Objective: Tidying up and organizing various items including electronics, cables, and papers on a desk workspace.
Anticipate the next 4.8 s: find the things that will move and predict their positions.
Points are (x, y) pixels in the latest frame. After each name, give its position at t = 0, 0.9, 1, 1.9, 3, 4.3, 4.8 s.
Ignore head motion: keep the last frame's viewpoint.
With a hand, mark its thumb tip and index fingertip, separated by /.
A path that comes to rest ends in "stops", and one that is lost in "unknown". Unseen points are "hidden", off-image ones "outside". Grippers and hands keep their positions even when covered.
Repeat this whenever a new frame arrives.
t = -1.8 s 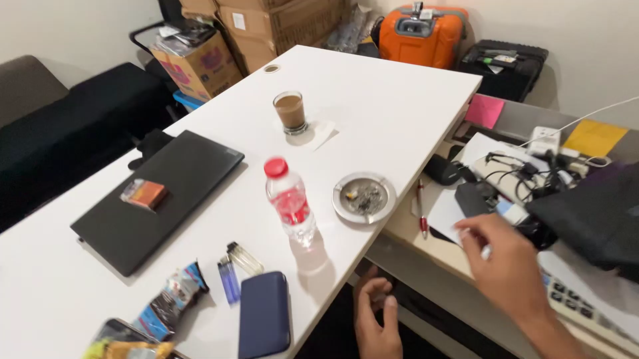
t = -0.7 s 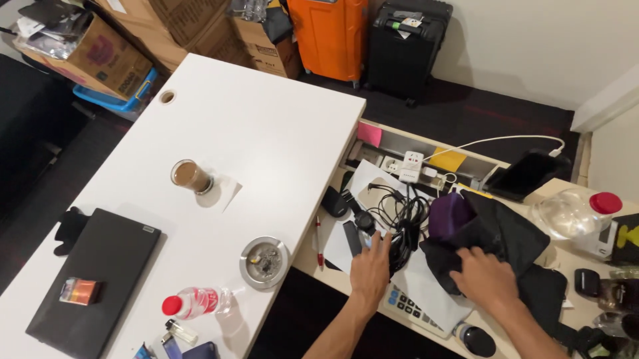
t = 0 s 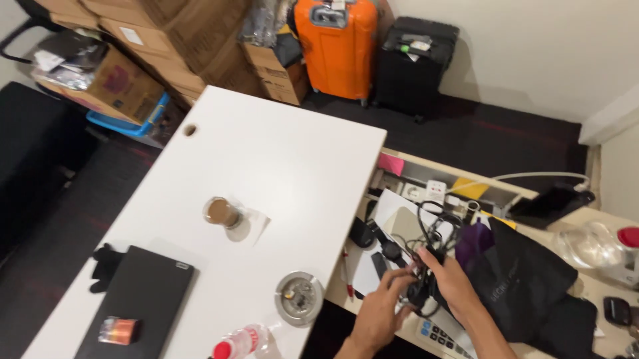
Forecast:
black laptop charger with coiled cable: (424, 254) outside outside outside outside outside outside
left hand: (410, 310)/(411, 282) outside outside outside unknown
right hand: (422, 249)/(413, 263) outside outside outside outside outside outside

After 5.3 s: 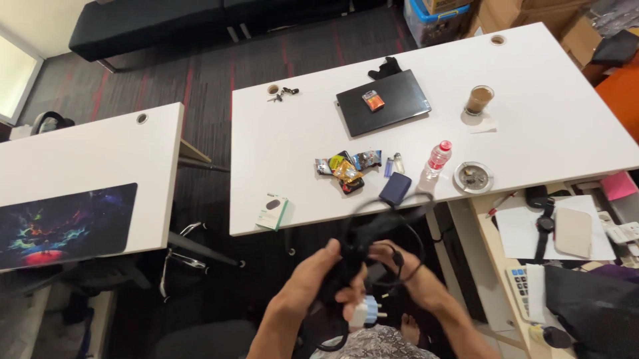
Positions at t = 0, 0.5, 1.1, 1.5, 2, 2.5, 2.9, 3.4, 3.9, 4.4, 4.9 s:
black laptop charger with coiled cable: (357, 249) (248, 176) (278, 140) (284, 147) (283, 142) (291, 137) (291, 137) (291, 137) (291, 137) (291, 137) hidden
bunch of snack wrappers: (348, 166) (348, 166) (348, 166) (348, 166) (348, 166) (351, 163) (362, 156) (343, 167) (384, 209) outside outside
phone with black and yellow patterned case: (345, 172) (345, 172) (345, 172) (345, 172) (345, 172) (345, 172) (342, 166) (328, 165) (329, 169) (342, 170) hidden
left hand: (337, 239)/(358, 283) (205, 139)/(241, 163) (265, 118)/(275, 121) (273, 134)/(283, 134) (278, 132)/(279, 144) (313, 158)/(309, 160) (353, 161)/(323, 155) (337, 170)/(314, 147) (329, 183)/(326, 152) (349, 199)/(355, 169) outside
right hand: (395, 254)/(369, 248) (292, 240)/(300, 214) (318, 132)/(326, 124) (315, 129)/(322, 120) (323, 122)/(329, 111) (343, 174)/(353, 164) (363, 155)/(370, 148) (349, 167)/(351, 156) (378, 216)/(392, 210) outside outside

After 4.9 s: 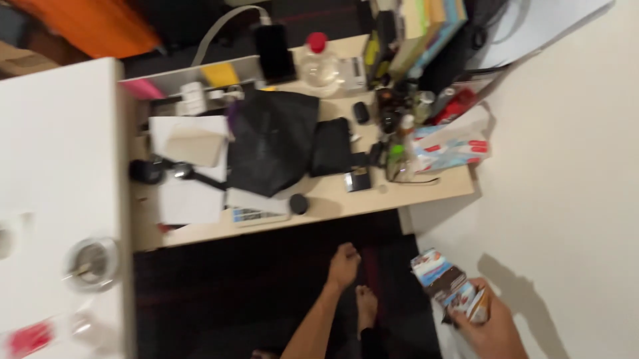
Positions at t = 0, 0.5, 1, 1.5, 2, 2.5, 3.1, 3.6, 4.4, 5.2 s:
bunch of snack wrappers: (449, 286) (455, 300) (445, 297) (417, 241) (373, 234) (359, 234) hidden hidden hidden hidden
lower cabinet drawer: hidden hidden (384, 213) (378, 215) (384, 241) (384, 242) (380, 222) (364, 215) hidden hidden
round metal ashtray: (92, 264) (92, 264) (92, 264) (92, 264) (92, 264) (92, 264) (92, 264) (92, 264) (92, 264) (105, 256)
left hand: (356, 255)/(350, 244) (359, 217)/(360, 216) (359, 229)/(356, 211) (369, 245)/(354, 216) (376, 286)/(366, 264) (365, 274)/(344, 270) (351, 237)/(348, 230) (339, 236)/(325, 216) (198, 348)/(195, 330) outside
right hand: (453, 309)/(461, 289) (463, 319)/(468, 298) (450, 317)/(455, 300) (425, 258)/(432, 243) (394, 248)/(390, 221) (409, 268)/(408, 271) (402, 228)/(399, 223) (398, 223)/(402, 208) (259, 267)/(255, 255) (124, 254)/(139, 244)

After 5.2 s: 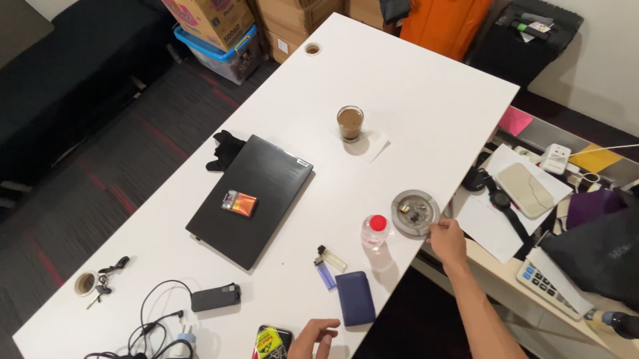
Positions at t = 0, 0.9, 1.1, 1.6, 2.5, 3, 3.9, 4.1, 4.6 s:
round metal ashtray: (414, 212) (436, 143) stops
blue lighter: (324, 273) (324, 273) (324, 273) (326, 267) (311, 275) (362, 289) outside outside outside
clear white lighter: (332, 258) (332, 258) (332, 258) (332, 258) (334, 250) (372, 284) outside outside outside
left hand: (324, 335)/(333, 324) (306, 352)/(314, 341) (315, 343)/(320, 329) (333, 267)/(305, 257) (300, 277)/(307, 248) (363, 290)/(366, 273) outside outside outside
right hand: (431, 224)/(438, 225) (450, 165)/(453, 162) (429, 188)/(442, 176) (365, 277)/(362, 261) (334, 260)/(332, 241) (375, 282)/(366, 271) outside outside outside

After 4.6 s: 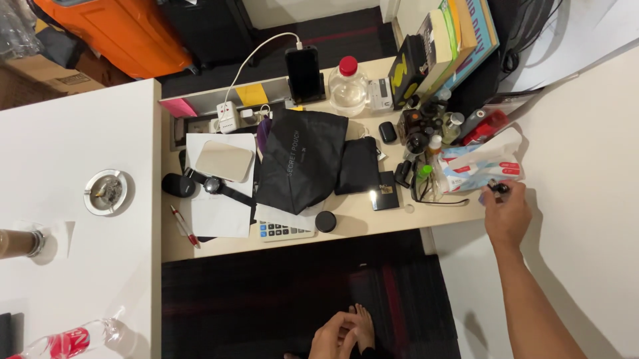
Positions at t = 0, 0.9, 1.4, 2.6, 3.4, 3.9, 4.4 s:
large black 'Secret Pouch' bag: (302, 160) (302, 160) (302, 160) (302, 160) (289, 158) (264, 286) (245, 253)
left hand: (352, 330)/(355, 319) (480, 205)/(480, 181) (491, 201)/(494, 188) (326, 170)/(295, 147) (259, 156)/(258, 146) (221, 329)/(219, 301) (204, 292)/(203, 275)

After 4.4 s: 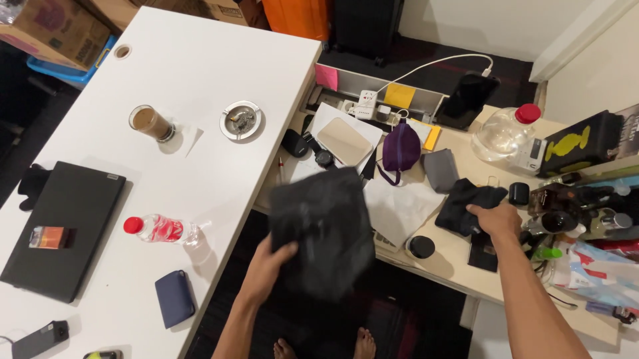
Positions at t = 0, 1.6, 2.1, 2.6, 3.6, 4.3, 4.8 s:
large black 'Secret Pouch' bag: (321, 231) hidden hidden (380, 355) (486, 340) (501, 325) hidden
top cabinet drawer: hidden (478, 301) (490, 324) (489, 327) (485, 336) stops
small black zip pouch: (469, 206) (440, 298) (424, 346) (456, 356) outside hidden hidden
flat gray wallet: (440, 170) (440, 170) (440, 170) (440, 170) (440, 170) (440, 170) (482, 231)
right hand: (468, 209)/(499, 207) (449, 298)/(446, 290) (435, 341)/(432, 334) unknown

